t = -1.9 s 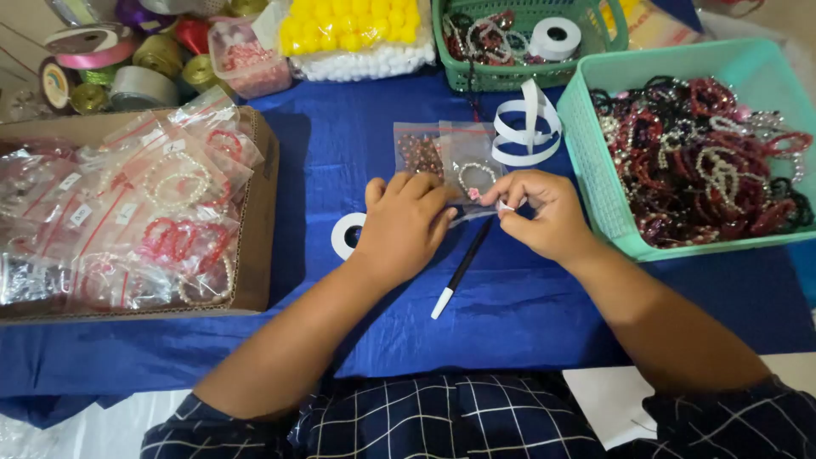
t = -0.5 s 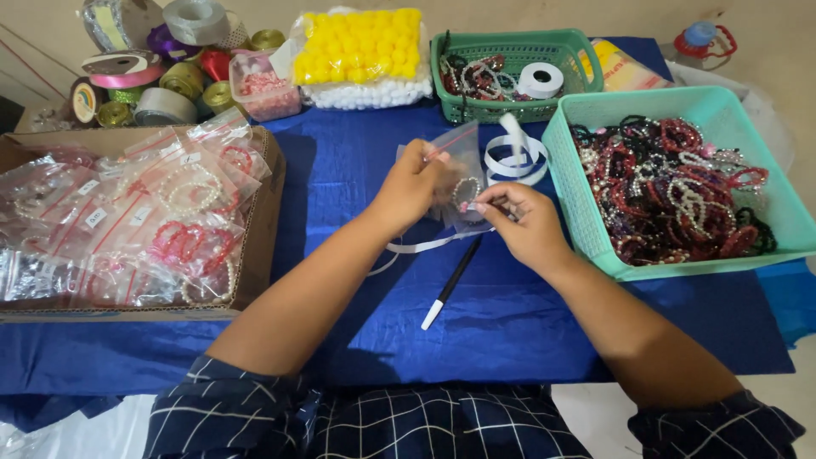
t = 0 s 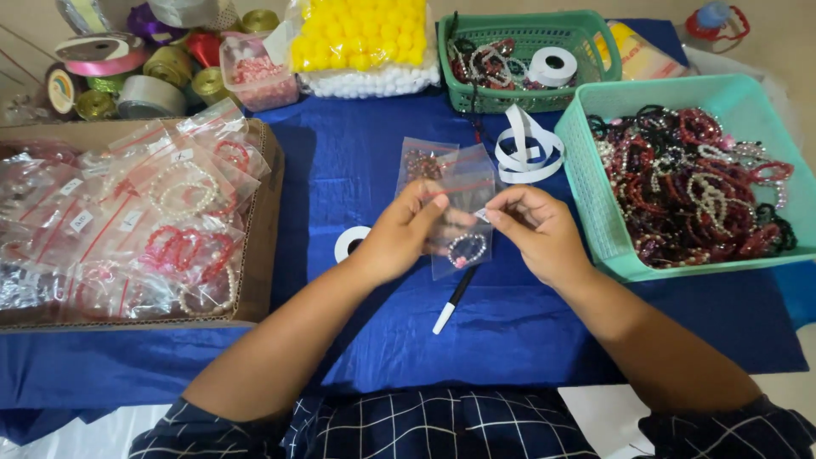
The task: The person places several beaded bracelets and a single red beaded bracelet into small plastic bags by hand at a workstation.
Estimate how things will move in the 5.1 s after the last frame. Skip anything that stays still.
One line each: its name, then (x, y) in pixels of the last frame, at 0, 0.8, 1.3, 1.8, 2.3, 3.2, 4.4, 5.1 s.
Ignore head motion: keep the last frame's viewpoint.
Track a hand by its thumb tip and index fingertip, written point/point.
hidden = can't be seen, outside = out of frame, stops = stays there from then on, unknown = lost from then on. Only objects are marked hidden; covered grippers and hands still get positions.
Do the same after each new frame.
zip bag with silver bead bracelet and pink charm: (460, 229) (461, 230) (459, 232) (449, 228) (443, 210) (150, 245) (166, 225) (166, 225)
black marker with white cap: (455, 296) (455, 296) (455, 296) (455, 296) (455, 296) (455, 296) (450, 299) (499, 244)
small white label sticker: (485, 214) (472, 227) (474, 225) (462, 217) (456, 198) (139, 220) (169, 200) (169, 200)
left hand: (441, 200)/(454, 193) (465, 235)/(463, 201) (461, 232)/(457, 195) (450, 222)/(447, 186) (397, 190)/(415, 173) (422, 237)/(415, 207) (439, 265)/(437, 240) (462, 259)/(473, 244)
right hand: (493, 215)/(493, 208) (482, 235)/(493, 186) (482, 237)/(494, 184) (479, 246)/(496, 211) (476, 229)/(470, 209) (218, 246)/(194, 204) (482, 300)/(459, 280) (497, 254)/(497, 239)

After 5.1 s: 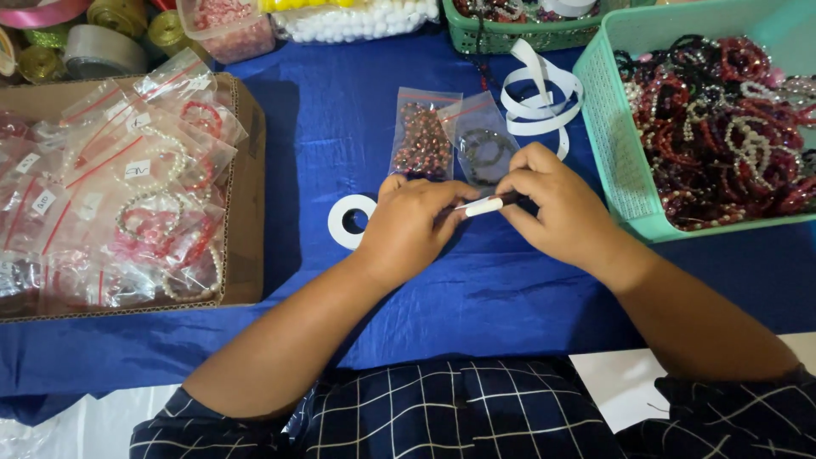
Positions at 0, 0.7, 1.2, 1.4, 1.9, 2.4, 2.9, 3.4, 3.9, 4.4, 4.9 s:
black marker with white cap: (504, 200) (508, 207) (578, 194) (562, 202) (547, 199) (549, 197) (497, 279) (463, 278) stops
small white label sticker: hidden hidden hidden hidden (476, 203) (476, 203) (476, 203) (479, 202) (479, 207) (488, 206) (513, 212)
left hand: (466, 218)/(477, 202) (471, 216)/(471, 211) (467, 214)/(462, 215) (468, 217)/(460, 213) (465, 219)/(459, 210) (466, 219)/(460, 209) (450, 199)/(446, 199) (464, 210)/(462, 211) (465, 214)/(476, 209) (448, 212)/(478, 193) (457, 192)/(461, 173)
right hand: (503, 211)/(503, 195) (505, 209)/(493, 200) (537, 165)/(508, 186) (484, 196)/(504, 204) (477, 193)/(501, 200) (481, 190)/(505, 201) (498, 237)/(484, 225) (477, 227)/(492, 208) (472, 220)/(489, 203) (490, 211)/(498, 202) (507, 204)/(525, 209)

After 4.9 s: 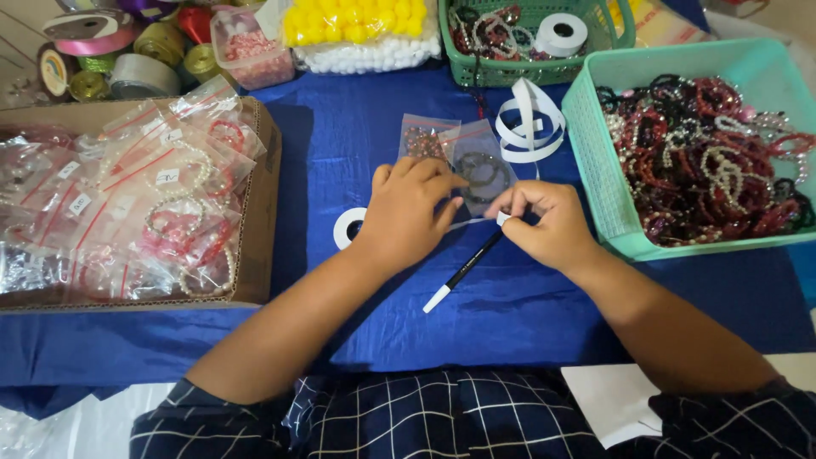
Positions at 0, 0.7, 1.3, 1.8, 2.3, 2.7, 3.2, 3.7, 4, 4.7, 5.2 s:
zip bag with black bead bracelets: (479, 168) (475, 177) (468, 170) (462, 201) (462, 233) (470, 238) (472, 244) (468, 241) (471, 244) (467, 230) (457, 178)
small white label sticker: (504, 219) (499, 207) (496, 197) (493, 200) (480, 216) (481, 217) (484, 221) (479, 219) (481, 219) (475, 206) (467, 157)
left hand: (457, 206)/(461, 188) (469, 181)/(440, 139) (455, 141)/(452, 135) (447, 165)/(464, 166) (453, 199)/(474, 195) (468, 216)/(481, 200) (472, 225)/(477, 194) (467, 224)/(466, 190) (465, 228)/(467, 186) (460, 214)/(456, 175) (412, 200)/(419, 180)
right hand: (504, 220)/(520, 225) (490, 213)/(496, 205) (493, 203)/(495, 191) (498, 205)/(501, 196) (495, 218)/(494, 205) (491, 221)/(500, 202) (487, 232)/(504, 178) (495, 217)/(501, 182) (493, 219)/(498, 183) (493, 225)/(496, 212) (474, 199)/(463, 168)

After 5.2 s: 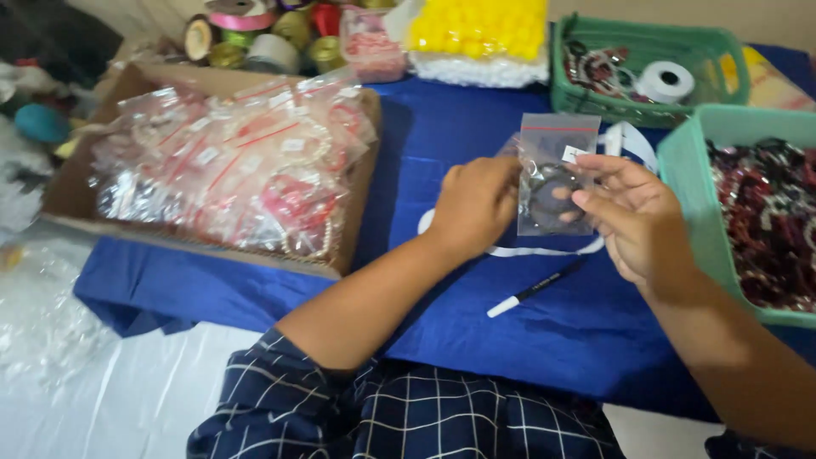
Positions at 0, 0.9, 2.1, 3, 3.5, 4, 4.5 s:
zip bag with black bead bracelets: (557, 176) (315, 181) stops
black marker with white cap: (535, 288) (535, 288) (530, 290) (599, 237) (626, 240) (652, 226) (633, 229)
small white label sticker: (575, 156) (305, 148) stops
left hand: (512, 188)/(522, 170) (518, 215)/(516, 193) (515, 241)/(516, 220) (562, 240)/(569, 229) (554, 233)/(561, 228) (550, 236)/(552, 228) (549, 237)/(551, 232)
right hand: (582, 196)/(577, 164) (342, 189)/(312, 125) (564, 305)/(544, 281) (590, 242)/(587, 228) (610, 211)/(606, 203) (596, 203)/(601, 227) (577, 211)/(594, 232)

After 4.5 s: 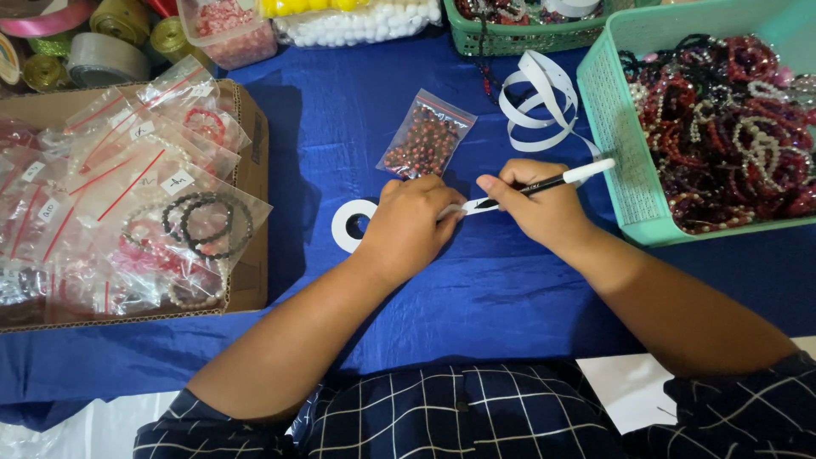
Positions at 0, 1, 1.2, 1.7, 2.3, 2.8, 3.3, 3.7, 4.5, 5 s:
zip bag with red-brown bead bracelets: (426, 138) (426, 138) (426, 138) (426, 138) (426, 138) (426, 138) (432, 139) (431, 153) (430, 147) (430, 168)
black marker with white cap: (544, 185) (490, 167) (489, 166) (476, 185) stops
small white label sticker: hidden (467, 212) (467, 212) (468, 208) (468, 209) (487, 200) (493, 208) (486, 199) (473, 182) (436, 158)
left hand: (460, 217)/(462, 210) (450, 220)/(449, 198) (444, 218)/(422, 128) (457, 217)/(459, 158) (461, 213)/(468, 156) (443, 207)/(460, 150) (435, 173)/(417, 131) (446, 159)/(402, 137) (432, 137)/(432, 125) (420, 160)/(421, 140)
right hand: (483, 182)/(505, 199) (517, 164)/(517, 150) (522, 171)/(523, 151) (472, 223)/(486, 207) (471, 217)/(485, 207) (486, 210)/(501, 206) (493, 209)/(507, 206) (483, 206)/(490, 192) (479, 189)/(477, 181) (438, 159)/(436, 151)

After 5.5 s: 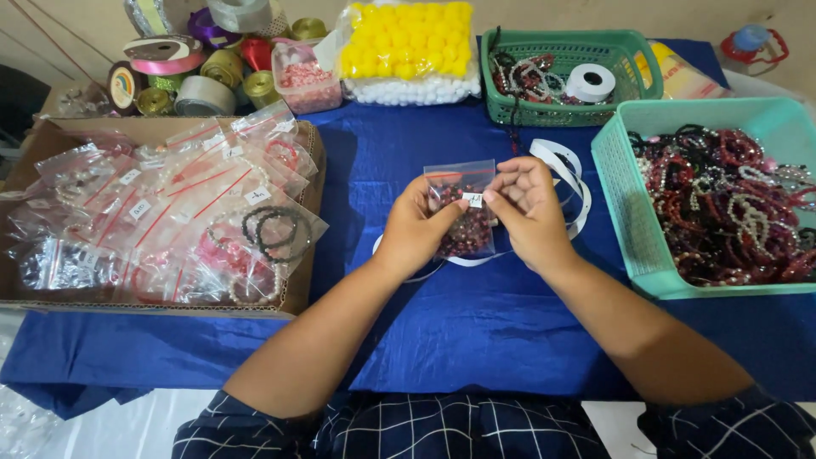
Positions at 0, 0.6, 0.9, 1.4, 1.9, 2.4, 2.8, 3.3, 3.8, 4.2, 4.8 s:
zip bag with red-brown bead bracelets: (462, 210) (463, 216) (461, 217) (449, 203) (366, 192) (238, 200) stops
black marker with white cap: (507, 227) (507, 227) (507, 227) (507, 227) (507, 227) (507, 227) (507, 227) (507, 227) (507, 220) (506, 215) (452, 135)
white label roll with trailing strip: (381, 249) (381, 249) (381, 249) (381, 249) (381, 249) (392, 257) (401, 263) (411, 271) (424, 256) (426, 248) (410, 157)
small white label sticker: (473, 199) (470, 203) (471, 204) (461, 188) (372, 168) (229, 179) stops
left hand: (463, 205)/(461, 180) (464, 208)/(463, 181) (463, 207)/(459, 181) (442, 188)/(442, 174) (433, 224)/(431, 198) (435, 220)/(422, 195) (437, 216)/(425, 193) (446, 240)/(417, 214) (425, 267)/(458, 223) (420, 256)/(446, 227) (416, 164)/(412, 138)
right hand: (488, 195)/(501, 170) (480, 204)/(483, 200) (483, 201)/(479, 200) (473, 218)/(473, 193) (386, 206)/(382, 173) (239, 216)/(233, 179) (266, 209)/(261, 184) (468, 186)/(467, 165) (515, 227)/(506, 212) (519, 222)/(511, 210) (467, 137)/(463, 138)

